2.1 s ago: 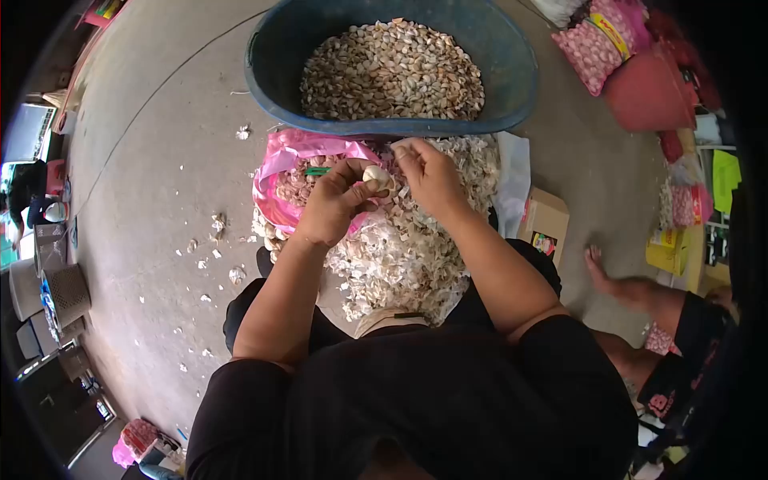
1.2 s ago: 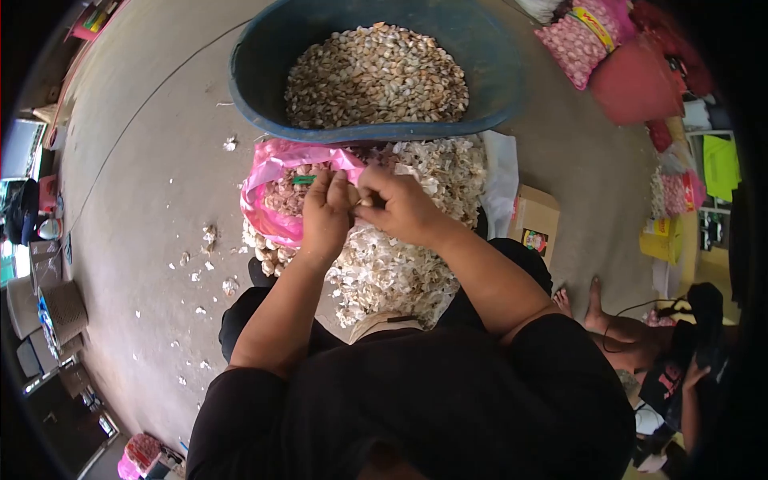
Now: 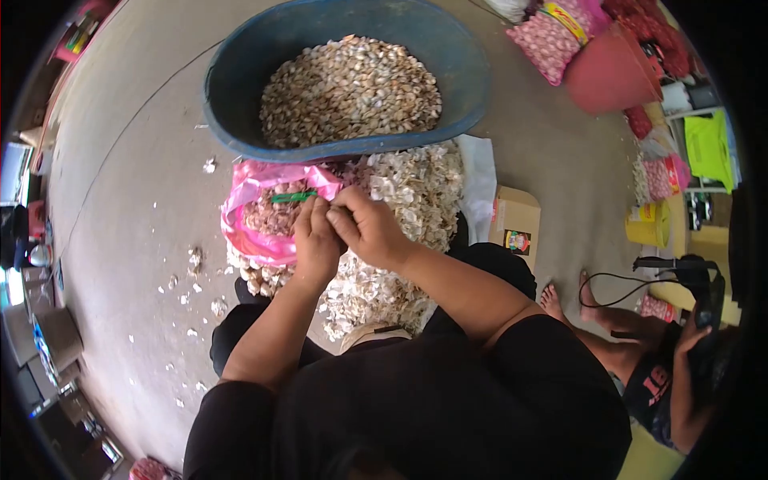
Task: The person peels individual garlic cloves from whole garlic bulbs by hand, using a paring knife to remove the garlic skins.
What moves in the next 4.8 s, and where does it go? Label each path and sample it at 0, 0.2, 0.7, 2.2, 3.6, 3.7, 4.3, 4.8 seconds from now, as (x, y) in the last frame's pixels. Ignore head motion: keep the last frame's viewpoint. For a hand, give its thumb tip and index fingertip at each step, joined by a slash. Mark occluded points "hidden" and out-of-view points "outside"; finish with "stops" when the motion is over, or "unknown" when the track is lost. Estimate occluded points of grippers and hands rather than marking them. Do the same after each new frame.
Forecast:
small white garlic bulb: (335, 214) (331, 208) (326, 213) (306, 208) (307, 212) (312, 210) (321, 227) (321, 227)
left hand: (321, 203)/(335, 206) (315, 195)/(329, 204) (311, 200)/(323, 205) (300, 202)/(307, 207) (290, 199)/(306, 201) (300, 203)/(310, 202) (309, 222)/(315, 224) (317, 229)/(321, 230)
right hand: (332, 214)/(337, 208) (328, 211)/(333, 205) (320, 220)/(324, 210) (305, 202)/(318, 206) (308, 229)/(316, 212) (312, 226)/(321, 208) (324, 237)/(330, 237) (322, 236)/(328, 229)

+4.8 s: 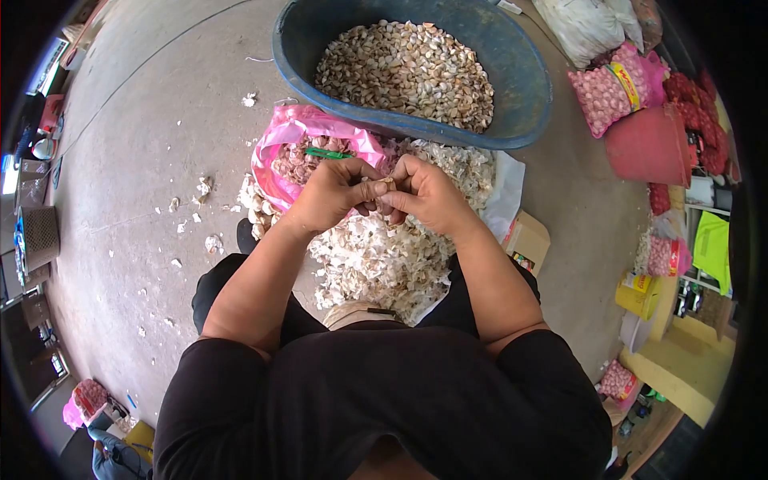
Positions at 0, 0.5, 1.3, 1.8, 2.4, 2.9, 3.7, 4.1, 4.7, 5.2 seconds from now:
green utility knife: (328, 154) (328, 154) (328, 154) (328, 154) (311, 165) (332, 179) (430, 190) (399, 219) (423, 218) (410, 206)
white garlic bulb: hidden hidden hidden hidden hidden hidden (339, 196) (346, 197) (341, 249) (310, 200)
left hand: (384, 185)/(383, 188) (389, 199)/(384, 186) (323, 210)/(318, 206) (314, 148)/(316, 147) (318, 162)/(314, 157) (308, 152)/(309, 152) (317, 182)/(343, 176) (345, 209)/(352, 180) (325, 255)/(358, 225) (306, 214)/(317, 182)
right hand: (385, 194)/(392, 190) (397, 176)/(384, 182) (338, 151)/(341, 153) (343, 163)/(343, 158) (322, 155)/(323, 152) (341, 177)/(342, 173) (428, 245)/(447, 206) (404, 283)/(397, 249) (431, 284)/(411, 251) (411, 264)/(401, 237)

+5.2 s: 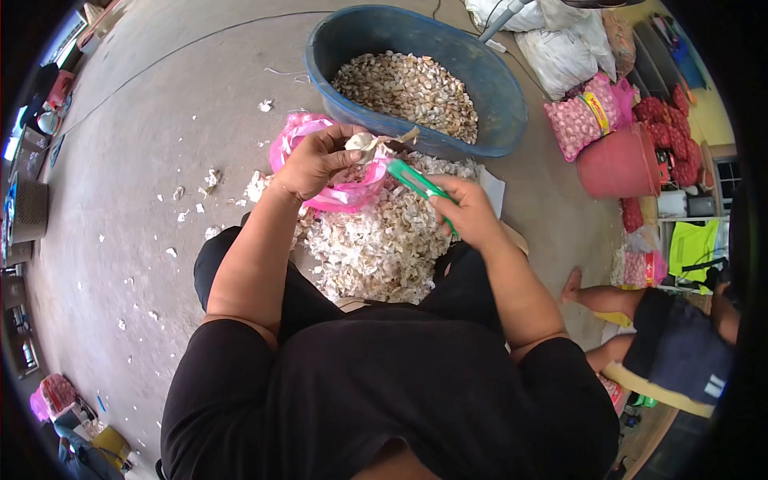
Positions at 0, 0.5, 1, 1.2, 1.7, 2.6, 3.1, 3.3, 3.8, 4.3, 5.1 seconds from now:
green utility knife: (419, 184) (390, 178) (363, 156) stops
white garlic bulb: (361, 146) (338, 141) (353, 144) (379, 152) (401, 157) (416, 155) (422, 154) (429, 154) (422, 156) (426, 157) (436, 160)
left hand: (360, 153)/(366, 136) (342, 149)/(339, 133) (360, 147)/(356, 141) (384, 151)/(384, 149) (395, 130)/(405, 149) (417, 136)/(414, 146) (420, 137)/(421, 148) (419, 134)/(421, 147) (414, 135)/(418, 146) (418, 138)/(427, 152) (434, 146)/(436, 157)
right hand: (432, 202)/(423, 184) (394, 189)/(382, 174) (372, 150)/(377, 122) (384, 162)/(394, 159) (433, 155)/(442, 163) (423, 140)/(428, 151) (425, 145)/(423, 154) (440, 135)/(429, 149) (433, 139)/(432, 148) (437, 141)/(433, 150) (446, 143)/(439, 155)

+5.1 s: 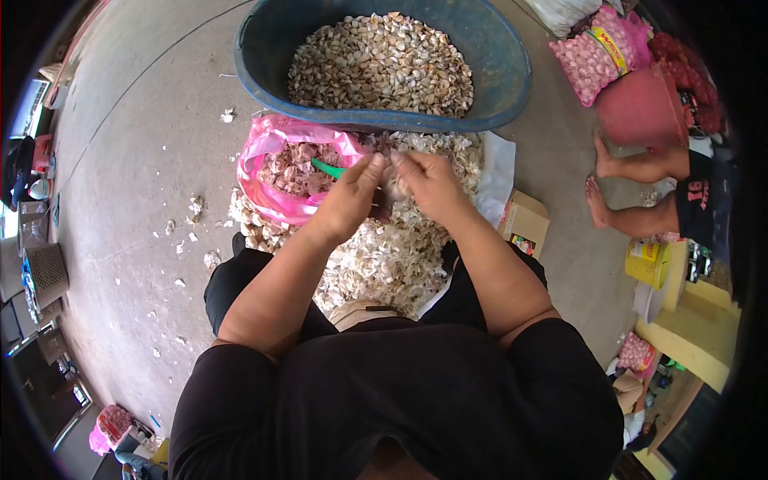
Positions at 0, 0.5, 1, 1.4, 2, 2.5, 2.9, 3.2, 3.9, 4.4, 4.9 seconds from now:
white garlic bulb: (390, 181) (386, 168) (383, 174) (381, 175) (384, 179) (368, 171) (375, 170) (375, 168) (372, 169) (369, 180) (355, 169)
left hand: (382, 164)/(393, 171) (372, 161)/(366, 162) (365, 146)/(384, 159) (369, 161)/(383, 167) (392, 175)/(389, 172) (386, 174)/(381, 168) (380, 166)/(380, 158) (384, 173)/(384, 163) (381, 172)/(384, 162) (386, 176)/(388, 177) (370, 164)/(371, 160)
right hand: (397, 156)/(393, 171) (388, 167)/(389, 157) (405, 148)/(412, 140) (382, 174)/(385, 178) (399, 149)/(399, 164) (385, 165)/(392, 163) (419, 142)/(414, 149) (387, 171)/(393, 165) (388, 173)/(397, 164) (391, 186)/(397, 174) (382, 169)/(386, 183)

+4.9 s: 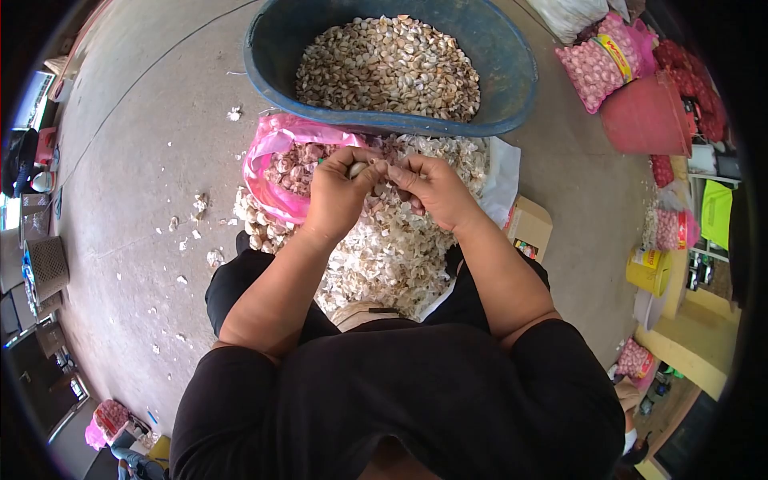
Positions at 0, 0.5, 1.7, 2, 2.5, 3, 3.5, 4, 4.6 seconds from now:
white garlic bulb: (366, 170) (369, 173) (349, 182) (359, 171) (370, 162) (377, 163) (374, 177) stops
left hand: (382, 166)/(382, 162) (371, 155)/(380, 162) (341, 164)/(349, 166) (365, 177)/(364, 162) (361, 159)/(371, 148) (376, 171)/(377, 158) (383, 190)/(381, 171) (383, 177)/(380, 166) (377, 174)/(375, 172)
right hand: (393, 172)/(396, 185) (410, 174)/(412, 176) (359, 177)/(359, 166) (366, 174)/(370, 164) (382, 155)/(384, 158) (384, 158)/(385, 161) (386, 180)/(392, 173) (385, 188)/(390, 172) (384, 175)/(387, 173)

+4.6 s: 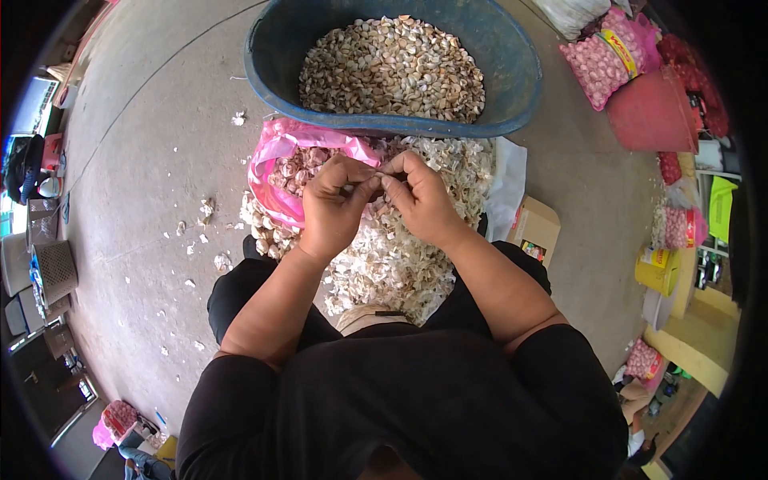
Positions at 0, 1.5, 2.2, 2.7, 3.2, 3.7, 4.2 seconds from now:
white garlic bulb: (376, 178) (381, 182) (359, 180) (364, 189) (364, 191) (350, 167) (370, 170)
left hand: (376, 181)/(374, 178) (381, 191)/(382, 178) (369, 173)/(369, 173) (369, 181)/(368, 182) (376, 195)/(374, 186) (350, 171)/(352, 158) (367, 183)/(365, 163)
right hand: (383, 181)/(386, 180) (387, 184)/(392, 181) (386, 173)/(382, 190) (380, 202)/(397, 198) (387, 172)/(377, 186) (363, 169)/(365, 161) (371, 177)/(381, 166)

